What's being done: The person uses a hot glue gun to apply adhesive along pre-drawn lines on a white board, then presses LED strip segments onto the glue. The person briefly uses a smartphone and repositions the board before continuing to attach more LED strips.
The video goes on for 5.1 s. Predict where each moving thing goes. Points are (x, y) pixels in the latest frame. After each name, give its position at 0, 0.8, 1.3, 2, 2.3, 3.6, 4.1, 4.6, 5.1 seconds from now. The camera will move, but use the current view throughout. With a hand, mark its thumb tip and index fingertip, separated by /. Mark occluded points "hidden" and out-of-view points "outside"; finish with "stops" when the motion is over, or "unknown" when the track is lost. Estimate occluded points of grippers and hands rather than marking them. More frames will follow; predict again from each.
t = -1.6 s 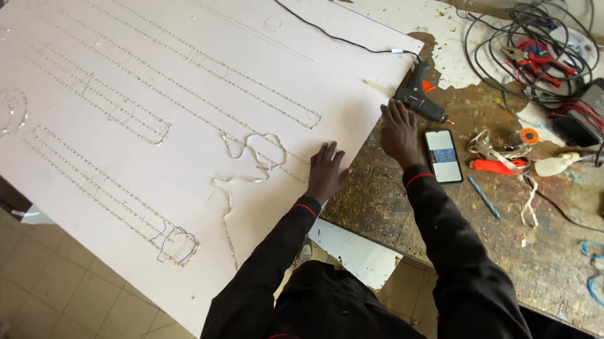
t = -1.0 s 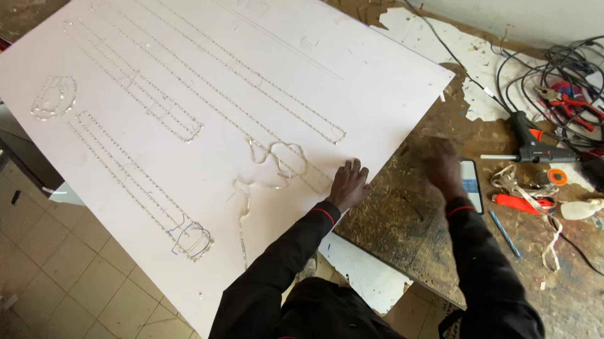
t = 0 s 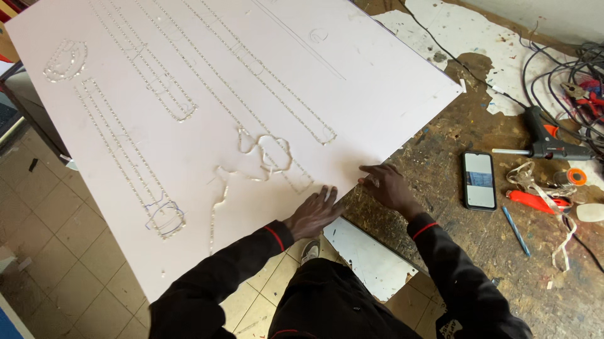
large white board with LED strips: (226, 108) (211, 129) (212, 133) (225, 136) (227, 138) (208, 125) (200, 131) (205, 127) (202, 136)
loose white LED strip: (250, 165) (250, 165) (250, 165) (250, 165) (156, 216) (418, 121) stops
left hand: (330, 222)/(349, 205) (360, 165)/(347, 145) (355, 156)/(338, 137) (277, 179)/(252, 154) (205, 177)/(208, 176) (346, 165)/(325, 144) (327, 155)/(309, 138) (321, 153)/(304, 136) (313, 137)/(294, 121)
right hand: (359, 182)/(360, 166) (411, 138)/(434, 128) (382, 119)/(401, 121) (386, 123)/(401, 124) (387, 122)/(400, 123) (388, 125)/(404, 127) (378, 134)/(384, 136) (343, 92)/(357, 109) (340, 127)/(352, 145)

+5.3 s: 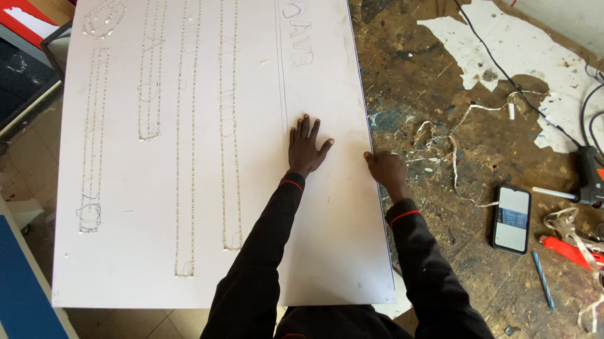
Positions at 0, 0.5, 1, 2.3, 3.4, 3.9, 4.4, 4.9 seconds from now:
large white board with LED strips: (219, 127) (225, 127) (225, 129) (223, 141) (218, 150) (195, 147) (190, 148) (182, 145)
left hand: (340, 137)/(322, 117) (336, 167)/(327, 146) (301, 163)/(287, 144) (322, 306)/(334, 268) (181, 256)/(144, 297) (136, 272)/(104, 306) (122, 291)/(81, 314) (95, 296)/(69, 315)
right hand: (361, 153)/(373, 164) (340, 117)/(370, 105) (345, 115)/(370, 100) (348, 109)/(365, 93) (333, 110)/(351, 96) (325, 127)/(344, 115) (313, 143)/(337, 133) (300, 158)/(306, 156)

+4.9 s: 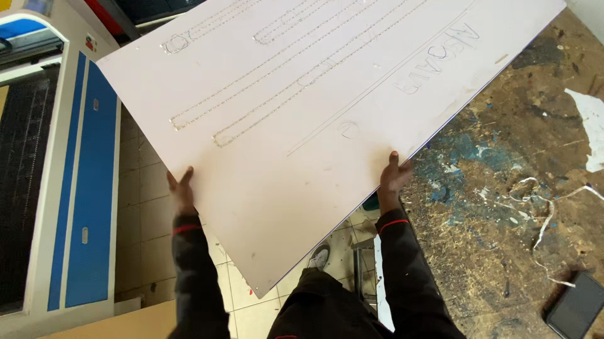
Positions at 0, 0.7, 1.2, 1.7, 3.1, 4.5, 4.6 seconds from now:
large white board with LED strips: (316, 85) (321, 67) (318, 54) (322, 50) (338, 52) (331, 64) (328, 63)
left hand: (190, 160)/(162, 165) (123, 168)/(138, 155) (275, 161)/(263, 155) (217, 146)/(213, 142) (204, 116)/(203, 112) (257, 121)/(234, 123) (263, 127)/(243, 130)
right hand: (398, 147)/(400, 150) (349, 142)/(349, 148) (336, 128)/(337, 133) (355, 118)/(354, 125) (400, 154)/(393, 147) (379, 170)/(378, 163) (425, 154)/(443, 147)

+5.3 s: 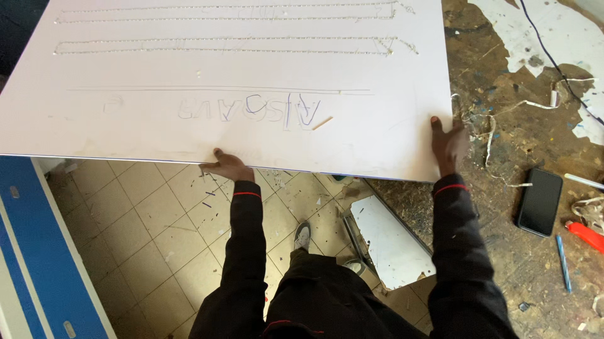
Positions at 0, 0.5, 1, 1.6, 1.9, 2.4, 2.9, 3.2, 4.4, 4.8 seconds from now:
large white board with LED strips: (236, 47) (254, 58) (275, 61) (283, 61) (291, 58) (293, 69) (315, 51) (333, 65) (331, 53) (330, 50)
left hand: (215, 150)/(188, 162) (244, 158)/(221, 168) (235, 134)/(198, 147) (231, 153)/(196, 157) (238, 144)/(205, 149) (236, 165)/(206, 169) (263, 164)/(232, 168) (277, 180)/(246, 180) (275, 138)/(246, 141) (271, 134)/(242, 134)
right hand: (426, 114)/(445, 122) (418, 150)/(426, 154) (393, 142)/(399, 144) (358, 161)/(364, 158) (392, 125)/(395, 128) (381, 150)/(383, 150) (408, 156)/(410, 155) (431, 174)/(436, 170) (401, 131)/(419, 138) (450, 128)/(460, 116)

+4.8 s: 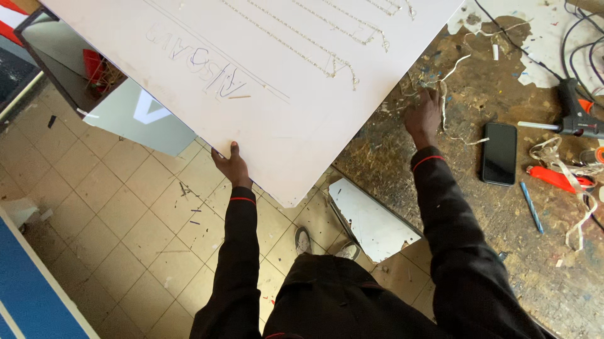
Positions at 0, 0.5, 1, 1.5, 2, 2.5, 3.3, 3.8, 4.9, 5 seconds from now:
loose white LED strip: (443, 94) (417, 111) (355, 134) (359, 103) (325, 95) (326, 97) (321, 97) stops
left hand: (233, 138)/(204, 143) (288, 122)/(277, 107) (335, 120)/(338, 119) (266, 115)/(260, 130) (266, 120)/(263, 130) (270, 112)/(270, 121) (266, 109)/(267, 116) stops
right hand: (405, 98)/(412, 84) (432, 97)/(426, 102) (361, 111)/(355, 114) (411, 69)/(407, 82) (262, 94)/(258, 89) (265, 95)/(264, 94) (262, 93)/(266, 89) (261, 87)/(270, 90) (264, 97)/(271, 97) (266, 101)/(271, 100)

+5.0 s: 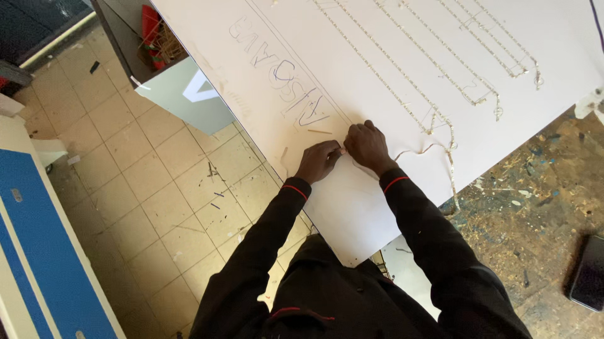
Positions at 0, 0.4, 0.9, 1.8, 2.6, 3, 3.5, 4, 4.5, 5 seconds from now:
loose white LED strip: (413, 153) (422, 151) (414, 155) (402, 156) (373, 151) (360, 142) (352, 141) (350, 129) (343, 135) (345, 138)
left hand: (351, 146)/(345, 155) (353, 151)/(346, 159) (344, 145)/(340, 151) (307, 112)/(305, 110) (268, 50)/(254, 25) (261, 33)/(256, 24) (245, 22)/(248, 22) (244, 27)/(245, 26) (233, 19)/(234, 19) (235, 14)/(232, 17)
right hand: (348, 134)/(354, 135) (372, 123)/(367, 116) (339, 150)/(333, 134) (303, 123)/(303, 114) (277, 87)/(273, 78) (281, 96)/(268, 75) (282, 97)/(276, 86) (283, 95)/(282, 88) (283, 109)/(275, 96) (289, 113)/(279, 96)

